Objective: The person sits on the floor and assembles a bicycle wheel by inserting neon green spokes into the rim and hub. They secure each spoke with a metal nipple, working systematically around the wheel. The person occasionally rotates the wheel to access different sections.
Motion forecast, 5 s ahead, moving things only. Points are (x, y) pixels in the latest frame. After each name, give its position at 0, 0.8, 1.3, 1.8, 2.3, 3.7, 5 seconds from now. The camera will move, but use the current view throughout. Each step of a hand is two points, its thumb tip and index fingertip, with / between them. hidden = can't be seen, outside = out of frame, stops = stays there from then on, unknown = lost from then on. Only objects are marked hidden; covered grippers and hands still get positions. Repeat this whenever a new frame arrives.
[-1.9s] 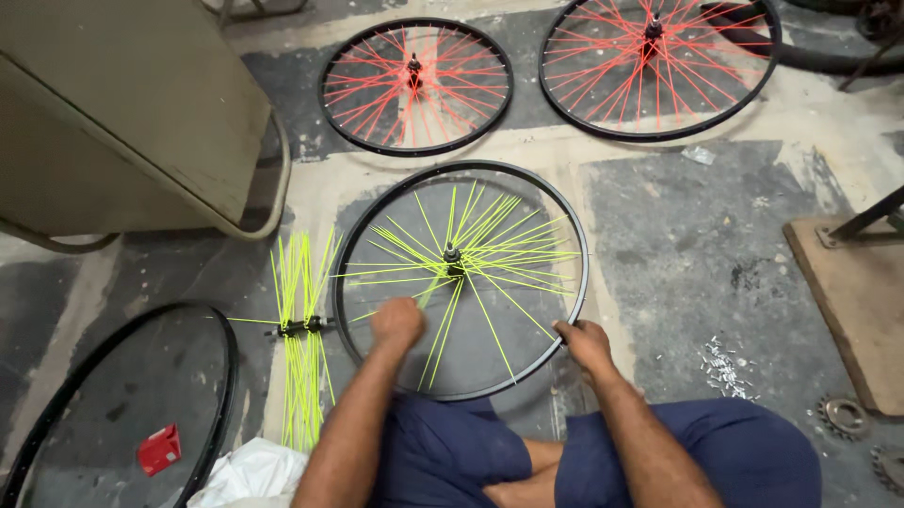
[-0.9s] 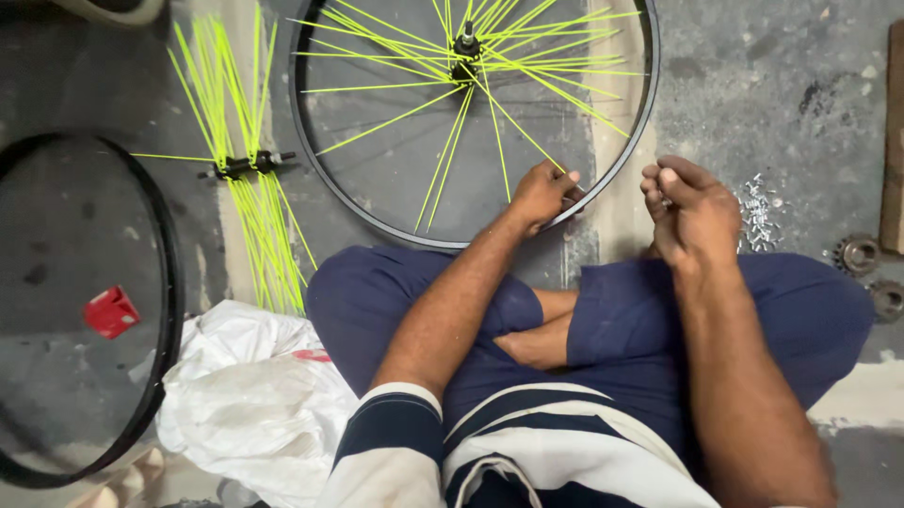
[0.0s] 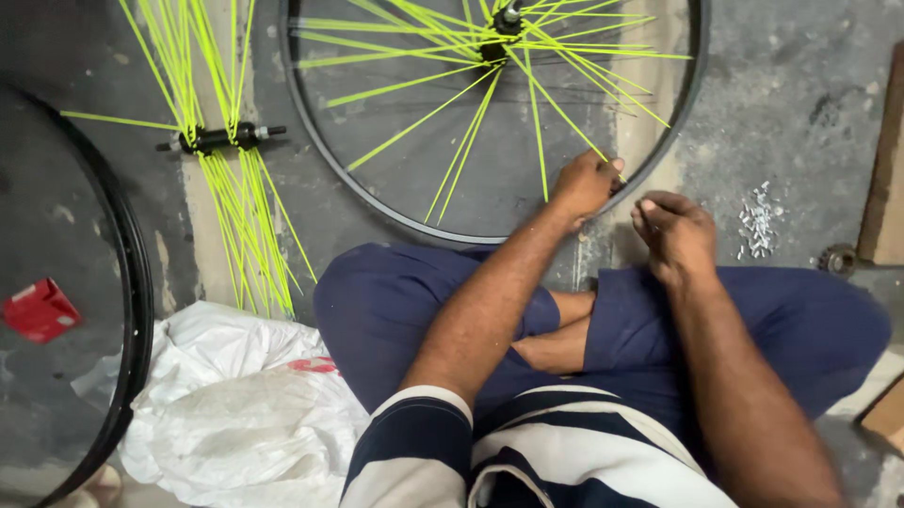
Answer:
bicycle wheel with neon green spokes: (497, 42) (507, 47) (508, 45) (510, 43) (512, 41) (507, 34) (522, 32)
left hand: (622, 162)/(614, 173) (630, 169)/(622, 179) (632, 169)/(622, 179) (631, 168)/(623, 180) (631, 166)/(623, 177) (632, 172)/(616, 177) (574, 205)/(562, 203)
right hand: (648, 203)/(648, 196) (648, 197)/(648, 191) (650, 196)/(648, 191) (654, 185)/(640, 196) (667, 180)/(640, 205) (643, 193)/(632, 185) (638, 196)/(630, 185)

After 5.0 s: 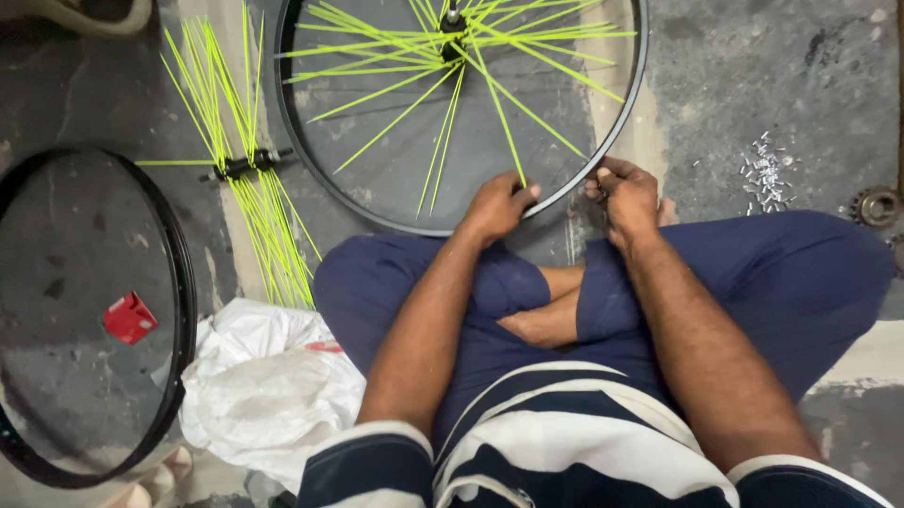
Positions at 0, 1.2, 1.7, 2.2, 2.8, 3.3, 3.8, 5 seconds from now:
left hand: (534, 189)/(526, 190) (574, 155)/(565, 158) (577, 160)/(567, 160) (577, 152)/(569, 164) (567, 154)/(556, 165) (566, 156)/(558, 163) (560, 155)/(555, 166) (560, 144)/(558, 156)
right hand: (601, 171)/(594, 162) (593, 181)/(596, 181) (584, 187)/(585, 180) (584, 185)/(584, 178) (578, 186)/(577, 180) (582, 180)/(565, 193) (579, 175)/(564, 196) (578, 169)/(566, 180)

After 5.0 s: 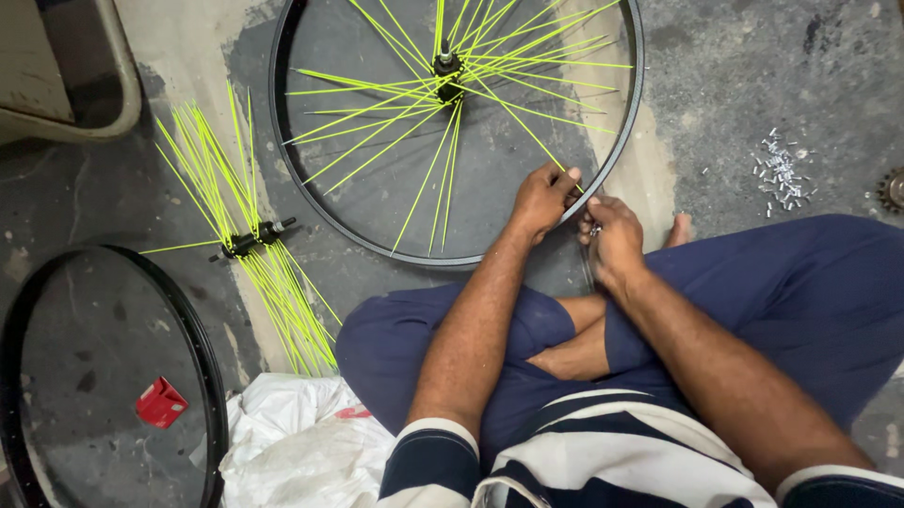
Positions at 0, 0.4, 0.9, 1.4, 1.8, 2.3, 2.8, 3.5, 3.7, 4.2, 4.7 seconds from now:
bicycle wheel with neon green spokes: (451, 82) (451, 84) (450, 86) (447, 93) (447, 92) (438, 84) (454, 93) (469, 96) (464, 91) (462, 91) (460, 109)
handful of metal spoke nipples: (593, 230) (595, 230) (599, 225) (604, 220) (607, 216) hidden hidden hidden hidden hidden hidden
left hand: (578, 171)/(578, 182) (582, 181)/(580, 188) (581, 186)/(584, 195) (581, 195)/(580, 198) (574, 196)/(571, 200) (575, 198)/(578, 197) (585, 196)/(572, 209) (390, 114)/(388, 113) (473, 166)/(460, 167) (408, 80)/(412, 75) (338, 118)/(329, 132)
right hand: (600, 193)/(589, 206) (603, 195)/(590, 208) (592, 204)/(584, 203) (584, 212)/(586, 209) (584, 211)/(588, 208) (596, 205)/(597, 196) (610, 151)/(617, 173) (606, 163)/(617, 166) (605, 161)/(615, 165) (607, 162)/(614, 162) (606, 144)/(616, 149)

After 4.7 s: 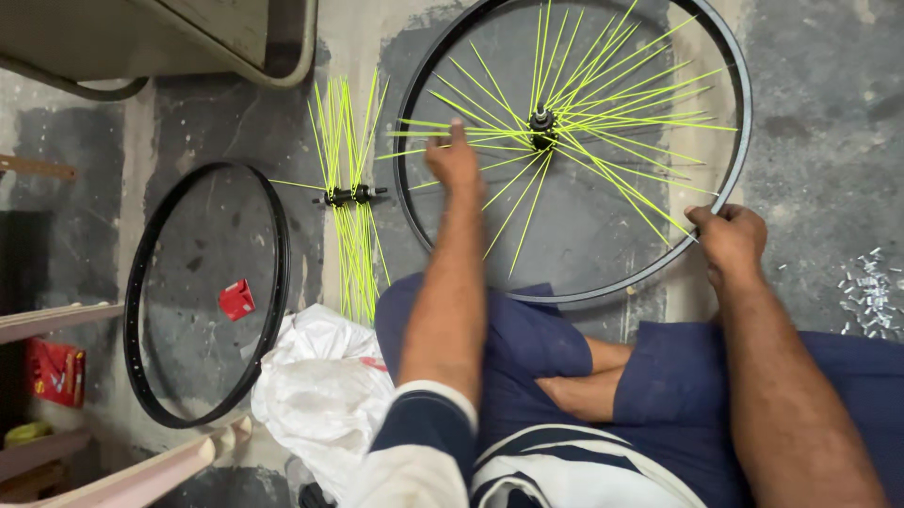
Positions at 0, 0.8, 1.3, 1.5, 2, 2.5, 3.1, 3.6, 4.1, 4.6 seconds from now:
left hand: (456, 119)/(446, 129) (618, 227)/(610, 219) (640, 241)/(637, 260) (644, 235)/(639, 246) (652, 236)/(650, 246) (657, 233)/(658, 246) stops
right hand: (690, 209)/(700, 217) (702, 197)/(711, 205) (753, 202)/(753, 188) (753, 215)/(754, 204) (714, 240)/(708, 240) (691, 261)/(696, 267) (681, 271)/(682, 265) (684, 271)/(684, 267) (685, 262)/(669, 273) (691, 257)/(673, 270)

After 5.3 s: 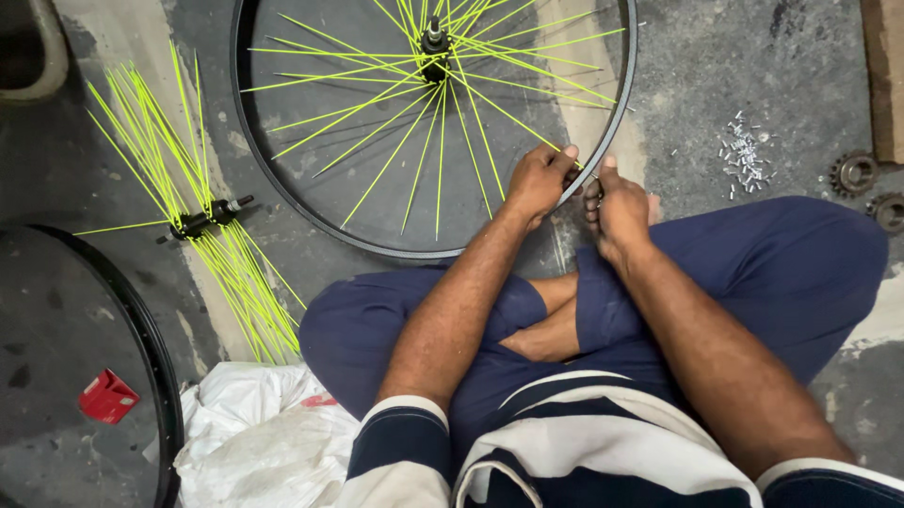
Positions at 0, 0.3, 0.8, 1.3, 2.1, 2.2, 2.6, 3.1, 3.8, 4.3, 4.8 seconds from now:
left hand: (574, 148)/(572, 166) (569, 146)/(566, 164) (546, 168)/(533, 142) (550, 175)/(538, 175) (563, 163)/(552, 162) (565, 165)/(555, 166) (561, 161)/(563, 172) (564, 156)/(565, 171) stops
right hand: (611, 162)/(593, 189) (607, 165)/(591, 187) (615, 164)/(599, 170) (607, 173)/(596, 166) (597, 183)/(593, 186) (595, 180)/(594, 185) (596, 172)/(597, 178) (587, 193)/(592, 184) (587, 189)/(585, 184) (595, 185)/(585, 193) (593, 185)/(584, 193)

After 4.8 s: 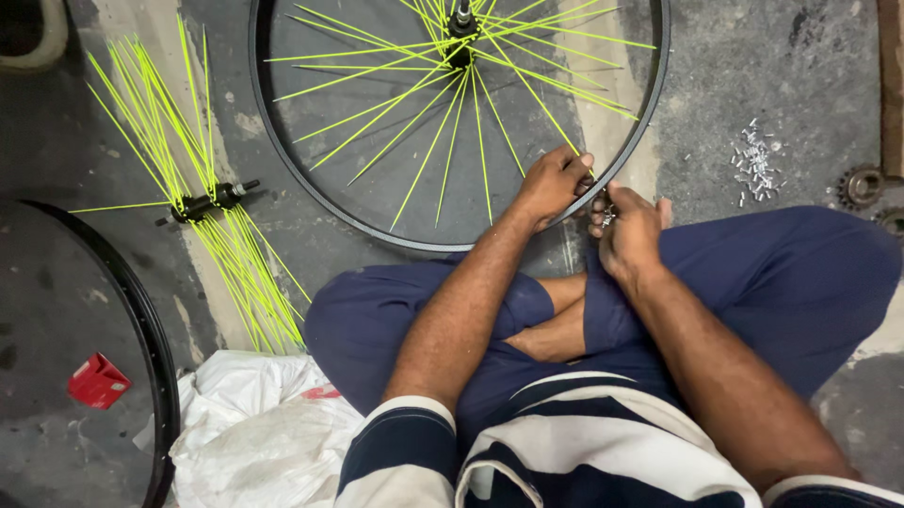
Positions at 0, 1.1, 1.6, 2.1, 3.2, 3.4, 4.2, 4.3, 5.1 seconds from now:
bicycle wheel with neon green spokes: (459, 47) (453, 49) (459, 47) (454, 47) (482, 47) (482, 46) (486, 28) (489, 27) (468, 36)
left hand: (589, 157)/(584, 173) (592, 164)/(586, 170) (591, 179)/(586, 183) (587, 179)/(577, 187) (603, 169)/(583, 186) (604, 164)/(576, 184) (564, 105)/(548, 64) (559, 107)/(546, 70) (497, 23)/outside
right hand: (613, 186)/(603, 193) (607, 186)/(594, 184) (600, 188)/(600, 188) (667, 128)/(670, 137) (628, 104)/(625, 128) (627, 102)/(625, 123) (654, 83)/(662, 108) (655, 80)/(659, 104) (638, 91)/(641, 97)

